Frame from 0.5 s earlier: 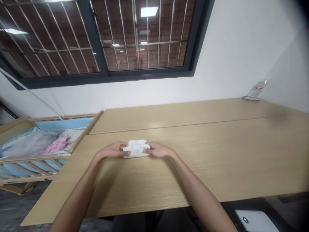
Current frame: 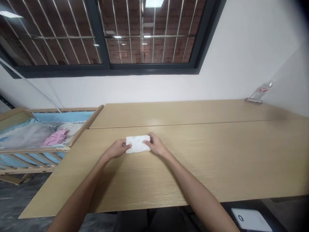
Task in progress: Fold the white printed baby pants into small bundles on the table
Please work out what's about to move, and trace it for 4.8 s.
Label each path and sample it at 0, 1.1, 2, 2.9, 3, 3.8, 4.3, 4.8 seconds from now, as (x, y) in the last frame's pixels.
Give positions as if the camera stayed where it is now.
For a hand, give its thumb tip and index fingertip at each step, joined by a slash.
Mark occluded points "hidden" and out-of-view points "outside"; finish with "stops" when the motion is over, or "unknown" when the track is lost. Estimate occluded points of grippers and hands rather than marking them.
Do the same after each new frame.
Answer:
left hand: (133, 145)/(129, 149) (140, 148)/(133, 136) (139, 152)/(135, 138) (137, 148)/(135, 140) (138, 151)/(138, 144) (139, 152)/(139, 148) (148, 164)/(152, 155) (149, 169)/(151, 159)
right hand: (145, 140)/(146, 137) (138, 145)/(139, 135) (145, 150)/(142, 137) (149, 134)/(155, 132) (149, 136)/(154, 133) (149, 137)/(150, 134) (144, 139)/(139, 136) (140, 147)/(133, 142)

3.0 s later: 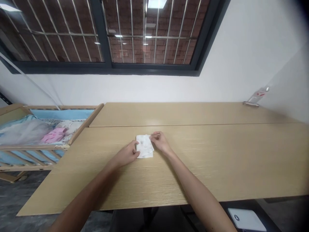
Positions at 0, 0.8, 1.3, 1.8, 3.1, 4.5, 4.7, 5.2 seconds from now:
white printed baby pants: (144, 146) (144, 147) (142, 145) (140, 147) (137, 165) outside outside outside
left hand: (138, 151)/(139, 143) (140, 151)/(140, 147) (148, 163)/(152, 154) (150, 168)/(152, 158) (130, 160)/(127, 165) outside outside outside
right hand: (150, 136)/(154, 133) (150, 136)/(151, 134) (146, 139)/(140, 135) (140, 146)/(134, 141) (138, 157)/(140, 154) outside/(94, 225) outside outside

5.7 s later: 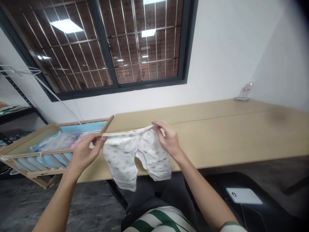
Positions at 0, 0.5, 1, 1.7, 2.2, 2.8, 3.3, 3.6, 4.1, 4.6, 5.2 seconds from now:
white printed baby pants: (135, 150) (145, 147) (149, 141) (153, 143) (150, 138) (143, 143) (138, 150) (138, 152) (136, 149) (137, 145) (138, 150)
left hand: (104, 139)/(103, 137) (132, 130)/(131, 133) (134, 132)/(134, 132) (149, 133)/(148, 133) (180, 160)/(175, 165) (157, 151)/(159, 160) (131, 159)/(133, 170) (128, 166)/(128, 175) (135, 170)/(135, 164) (143, 178)/(139, 165) (144, 178)/(140, 166)
right hand: (156, 129)/(152, 123) (158, 128)/(157, 129) unknown

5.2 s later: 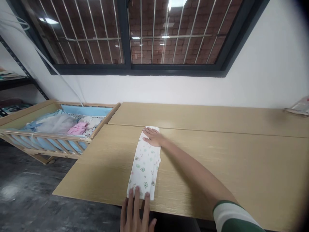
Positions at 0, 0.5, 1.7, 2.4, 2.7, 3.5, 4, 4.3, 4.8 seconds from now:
white printed baby pants: (145, 162) (146, 163) (157, 171) (166, 159) (160, 153) (161, 150) (160, 156) stops
left hand: (150, 210)/(147, 193) (154, 213)/(149, 193) (145, 212)/(155, 210) (156, 157)/(157, 154) (155, 134)/(153, 132) (168, 183)/(159, 170) (168, 184)/(159, 166) (168, 184)/(159, 166) (154, 173)/(155, 166)
right hand: (143, 138)/(143, 130) (144, 136)/(143, 128) (170, 222)/(161, 206) (178, 161)/(173, 156) (166, 138)/(167, 134) (148, 167)/(140, 155) (152, 153)/(146, 143) unknown

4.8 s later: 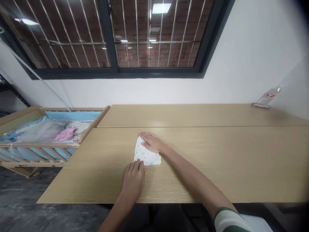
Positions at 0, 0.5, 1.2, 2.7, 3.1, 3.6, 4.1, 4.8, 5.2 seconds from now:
white printed baby pants: (147, 153) (148, 152) (149, 147) (148, 147) (147, 147) (148, 147) (150, 144) (151, 153) (151, 154)
left hand: (142, 169)/(144, 163) (139, 162)/(143, 162) (141, 144)/(139, 145) (153, 156)/(142, 141) (151, 156)/(140, 142) (147, 157)/(146, 143) (141, 146)/(144, 144) (145, 159)/(147, 155) (147, 156)/(147, 155)
right hand: (142, 143)/(139, 135) (156, 173)/(150, 159) (154, 142)/(154, 139) (149, 146)/(150, 137) (152, 146)/(151, 136) (154, 147)/(151, 142) (155, 144)/(152, 140) (155, 141)/(156, 139) (155, 140)/(152, 135)

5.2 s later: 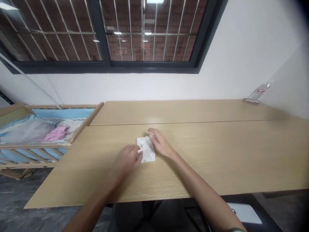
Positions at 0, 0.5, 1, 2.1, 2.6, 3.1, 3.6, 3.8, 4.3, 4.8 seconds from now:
white printed baby pants: (146, 150) (144, 146) (144, 149) (117, 204) outside outside outside outside outside outside
left hand: (142, 152)/(142, 151) (155, 170)/(152, 157) (155, 167)/(149, 157) (110, 202)/(100, 211) outside outside outside outside outside unknown
right hand: (151, 135)/(147, 130) (142, 164)/(133, 154) (146, 143)/(142, 134) (123, 191)/(125, 184) outside (97, 219)/outside outside/(89, 230) outside (96, 225)/(90, 223) (113, 215)/(109, 210)

